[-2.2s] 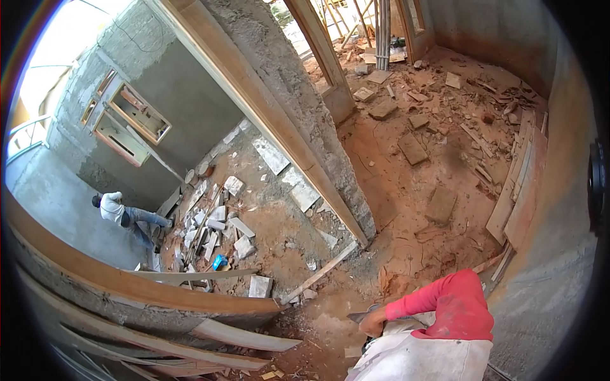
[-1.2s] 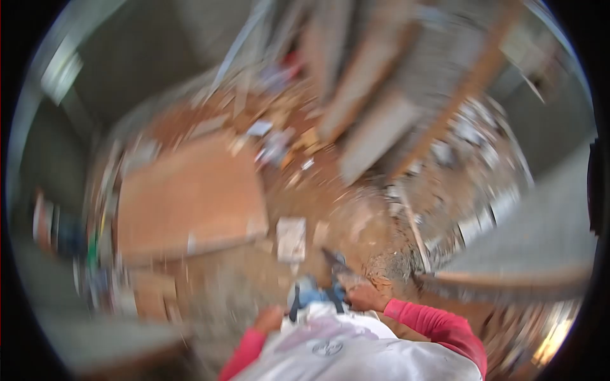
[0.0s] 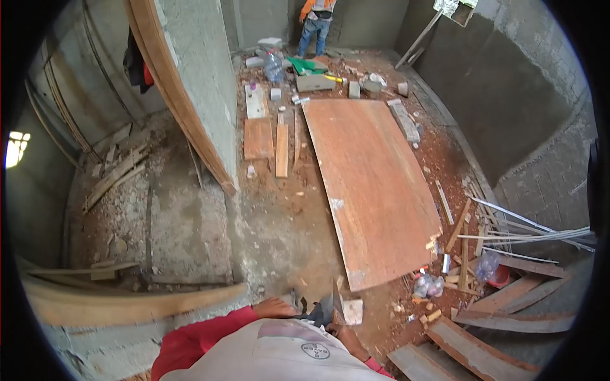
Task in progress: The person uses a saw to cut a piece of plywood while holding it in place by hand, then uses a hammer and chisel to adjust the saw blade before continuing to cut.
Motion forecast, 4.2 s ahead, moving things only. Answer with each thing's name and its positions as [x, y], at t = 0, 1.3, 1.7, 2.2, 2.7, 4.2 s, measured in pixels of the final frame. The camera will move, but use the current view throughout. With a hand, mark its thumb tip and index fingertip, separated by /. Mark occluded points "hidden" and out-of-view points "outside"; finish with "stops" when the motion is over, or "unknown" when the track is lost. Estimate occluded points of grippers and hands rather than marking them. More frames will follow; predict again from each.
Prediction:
hand saw with wooden handle: [337, 303] hidden [380, 98] [373, 88] [379, 80] [337, 100]
large plywood sheet: [372, 186] [372, 186] [372, 186] [372, 186] [372, 186] [338, 122]
left hand: [285, 316]/[300, 313] [310, 123]/[312, 128] [322, 90]/[321, 97] [328, 83]/[328, 85] [330, 90]/[330, 92] [327, 99]/[325, 102]
right hand: [324, 337]/[324, 331] [362, 141]/[369, 140] [380, 100]/[384, 104] [378, 88]/[379, 91] [382, 81]/[384, 84] [339, 104]/[341, 102]

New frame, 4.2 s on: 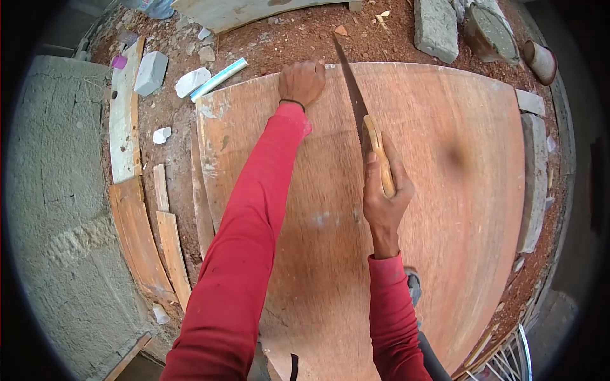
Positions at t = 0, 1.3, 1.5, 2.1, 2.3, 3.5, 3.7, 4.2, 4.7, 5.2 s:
hand saw with wooden handle: [362, 112] [337, 96] [340, 104] [338, 130] [331, 103] [328, 86] [345, 151] [334, 101] [346, 158] [342, 127]
large plywood sheet: [357, 195] [348, 194] [343, 195] [340, 192] [339, 194] [345, 199] stops
right hand: [372, 157]/[387, 135] [346, 121]/[356, 102] [346, 138]/[357, 119] [344, 166]/[358, 140] [337, 133]/[351, 111] [336, 113]/[350, 99] [344, 175]/[359, 151] [339, 125]/[354, 108] [350, 196]/[365, 172] [349, 160]/[367, 136]

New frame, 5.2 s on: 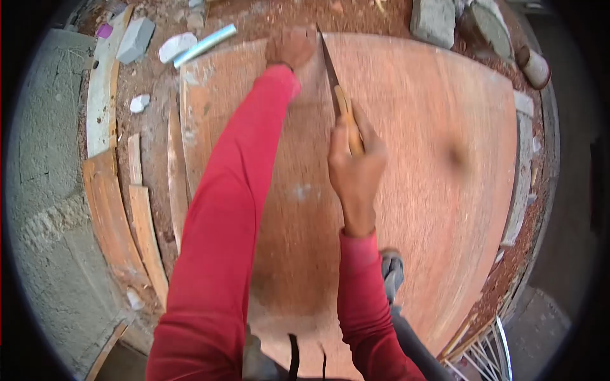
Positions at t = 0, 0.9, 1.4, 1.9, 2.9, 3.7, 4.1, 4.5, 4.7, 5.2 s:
hand saw with wooden handle: [337, 90] [339, 89] [347, 157] [339, 101] [344, 130] [352, 153] [348, 162] [347, 164] [347, 137] [346, 168]
large plywood sheet: [332, 173] [331, 174] [332, 173] [330, 178] [333, 188] stops
left hand: [311, 29]/[302, 40] [312, 37]/[302, 46] [311, 26]/[300, 37] [229, 109]/[200, 101] [202, 142]/[194, 165] [234, 163]/[187, 129] stops
right hand: [343, 124]/[362, 101] [346, 124]/[354, 109] [346, 188]/[361, 161] [341, 143]/[366, 117] [346, 165]/[359, 145] [352, 188]/[367, 163] [353, 211]/[372, 178] [352, 195]/[367, 171] [349, 171]/[361, 150] [352, 214]/[364, 187]

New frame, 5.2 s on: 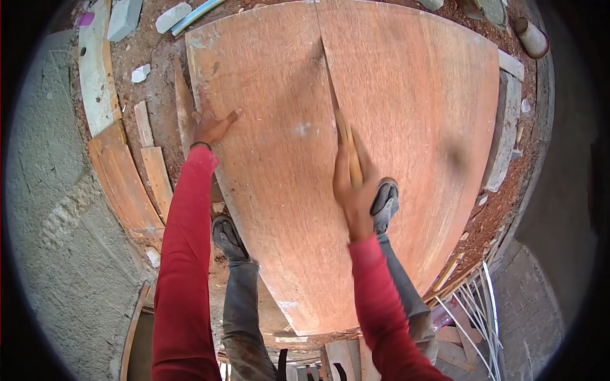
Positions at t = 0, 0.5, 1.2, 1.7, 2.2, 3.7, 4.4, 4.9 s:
hand saw with wooden handle: [338, 112] [333, 73] [335, 79] [345, 134] [335, 86] [342, 110] [342, 116] [349, 161]
right hand: [344, 146]/[353, 126] [335, 112]/[343, 95] [341, 115]/[348, 101] [349, 159]/[357, 139] [341, 109]/[348, 95] [346, 136]/[355, 119] [345, 141]/[354, 124] [350, 195]/[358, 176]

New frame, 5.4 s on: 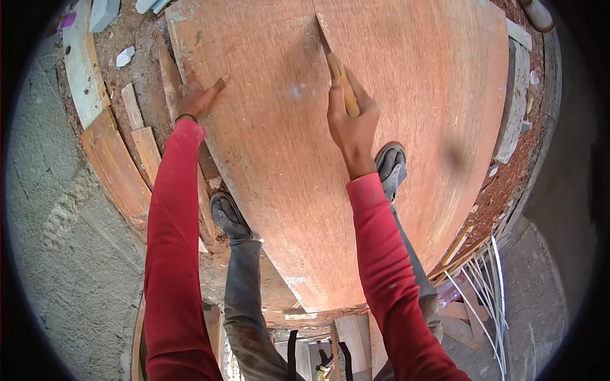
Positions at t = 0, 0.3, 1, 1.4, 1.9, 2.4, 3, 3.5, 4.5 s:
hand saw with wooden handle: [332, 61] [342, 93] [334, 58] [338, 115] [331, 65] [348, 129] [340, 97] [348, 136] [347, 144]
left hand: [231, 78]/[183, 62] [231, 77]/[182, 61] [232, 91]/[181, 77] [238, 101]/[190, 89] stops
right hand: [339, 101]/[348, 82] [347, 122]/[356, 105] [339, 88]/[349, 71] [343, 157]/[352, 133] [339, 96]/[344, 78] [356, 161]/[364, 140] [346, 137]/[354, 117] [356, 161]/[362, 139] [353, 171]/[359, 152]

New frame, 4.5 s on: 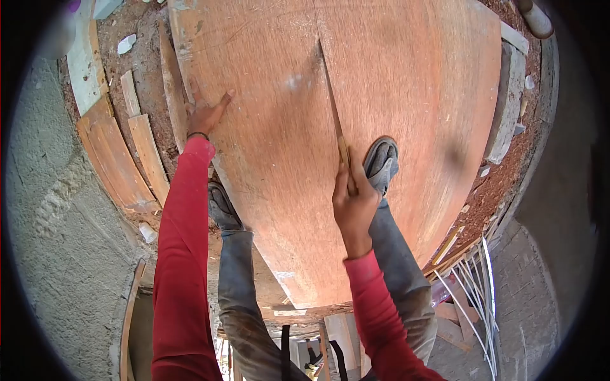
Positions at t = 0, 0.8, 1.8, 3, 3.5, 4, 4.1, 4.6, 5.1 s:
hand saw with wooden handle: [339, 131] [333, 89] [336, 125] [333, 98] [345, 151] [336, 117] [332, 93] [321, 355] hidden
large plywood sheet: [323, 87] [322, 85] hidden hidden [322, 84] [319, 86] [318, 85] [356, 130] [356, 130]
right hand: [345, 159]/[351, 140] [338, 116]/[344, 100] [340, 156]/[351, 140] [338, 131]/[346, 117] [351, 185]/[358, 170] [341, 143]/[346, 127] [336, 132]/[342, 117] outside unknown

